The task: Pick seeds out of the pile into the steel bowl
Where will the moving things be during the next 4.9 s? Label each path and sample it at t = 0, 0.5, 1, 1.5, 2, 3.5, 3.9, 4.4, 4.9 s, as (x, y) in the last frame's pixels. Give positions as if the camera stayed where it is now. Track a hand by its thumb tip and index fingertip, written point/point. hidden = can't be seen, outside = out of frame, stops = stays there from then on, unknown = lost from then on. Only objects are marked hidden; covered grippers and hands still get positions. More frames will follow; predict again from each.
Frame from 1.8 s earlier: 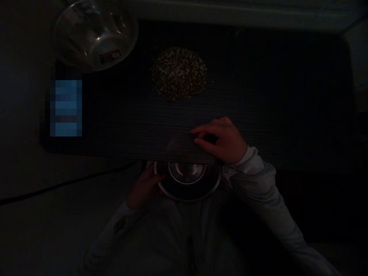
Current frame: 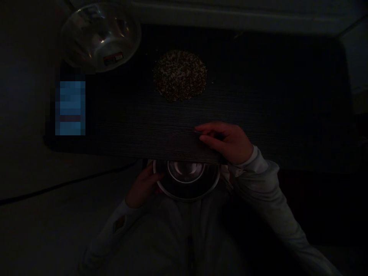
clear plastic scraper: (187, 142) (187, 150) (186, 152) (187, 151) (200, 143) (208, 148) stops
right hand: (202, 140)/(195, 130) (203, 147)/(195, 139) (201, 148)/(194, 141) (203, 148)/(195, 140) (217, 133)/(208, 127) (221, 142)/(215, 135) stops

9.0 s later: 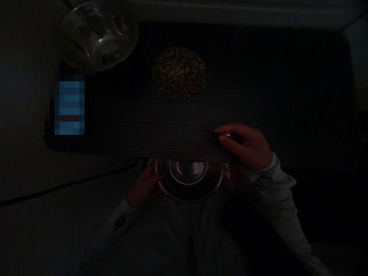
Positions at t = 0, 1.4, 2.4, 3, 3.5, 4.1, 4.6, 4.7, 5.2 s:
clear plastic scraper: (208, 146) (207, 146) (199, 147) (198, 148) (197, 148) (203, 144) (205, 148) stops
right hand: (220, 140)/(214, 133) (220, 140)/(214, 133) (213, 144)/(210, 136) (212, 145)/(209, 138) (211, 146)/(209, 138) (220, 140)/(219, 132) (222, 145)/(220, 137) stops

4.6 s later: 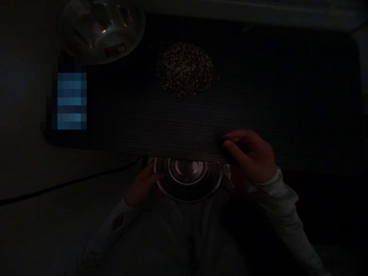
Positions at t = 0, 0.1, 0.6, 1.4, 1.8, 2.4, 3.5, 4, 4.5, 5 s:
steel bowl: (187, 167) (187, 167) (187, 167) (188, 168) (187, 170) (185, 181) stops
clear plastic scraper: (210, 148) (209, 149) (209, 148) (210, 149) (214, 146) (217, 145) (189, 145) (187, 149) stops
left hand: (166, 173)/(167, 163) (165, 173)/(167, 164) (166, 173)/(167, 162) (165, 174)/(167, 163) (164, 175)/(166, 161) (161, 186)/(161, 167) (161, 182)/(162, 165) stops
right hand: (227, 145)/(226, 137) (226, 146)/(225, 138) (226, 146)/(224, 139) (226, 148)/(225, 141) (230, 143)/(229, 137) (233, 143)/(232, 137) (202, 144)/(200, 136) (201, 148)/(198, 140) stops

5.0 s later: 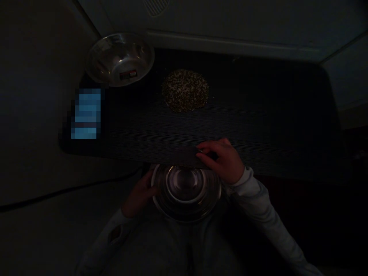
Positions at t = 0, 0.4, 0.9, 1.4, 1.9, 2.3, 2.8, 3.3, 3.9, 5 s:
clear plastic scraper: (186, 157) (185, 157) (186, 156) (186, 156) (186, 156) (185, 156) (185, 156) (186, 156) (192, 148) (212, 71)
left hand: (164, 187)/(164, 167) (163, 182)/(163, 164) (163, 181)/(163, 164) (164, 181)/(163, 165) (163, 182)/(163, 164) (163, 182)/(163, 163) (163, 182)/(163, 163) (163, 182)/(163, 163) (159, 180)/(159, 164) (154, 180)/(152, 167)
right hand: (199, 157)/(197, 149) (199, 156)/(196, 149) (199, 156)/(196, 149) (199, 156)/(197, 149) (199, 155)/(197, 149) (199, 156)/(197, 149) (198, 156)/(196, 149) (199, 156)/(197, 149) (207, 146)/(205, 140) (224, 68)/(223, 66)

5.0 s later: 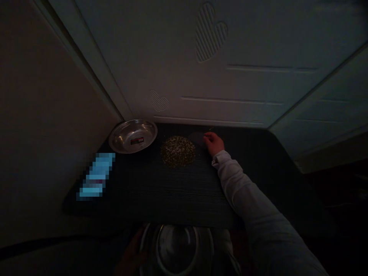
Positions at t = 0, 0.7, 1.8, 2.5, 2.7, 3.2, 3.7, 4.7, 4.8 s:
clear plastic scraper: (197, 139) (197, 144) (203, 137) (202, 142) (202, 143) (205, 145) (207, 148) (210, 150) (210, 150)
right hand: (205, 138)/(204, 136) (203, 143)/(202, 141) (209, 135)/(207, 132) (209, 140)/(205, 139) (210, 141)/(207, 140) (213, 144)/(209, 143) (216, 147)/(212, 145) (219, 148)/(216, 146) (219, 148)/(216, 146)

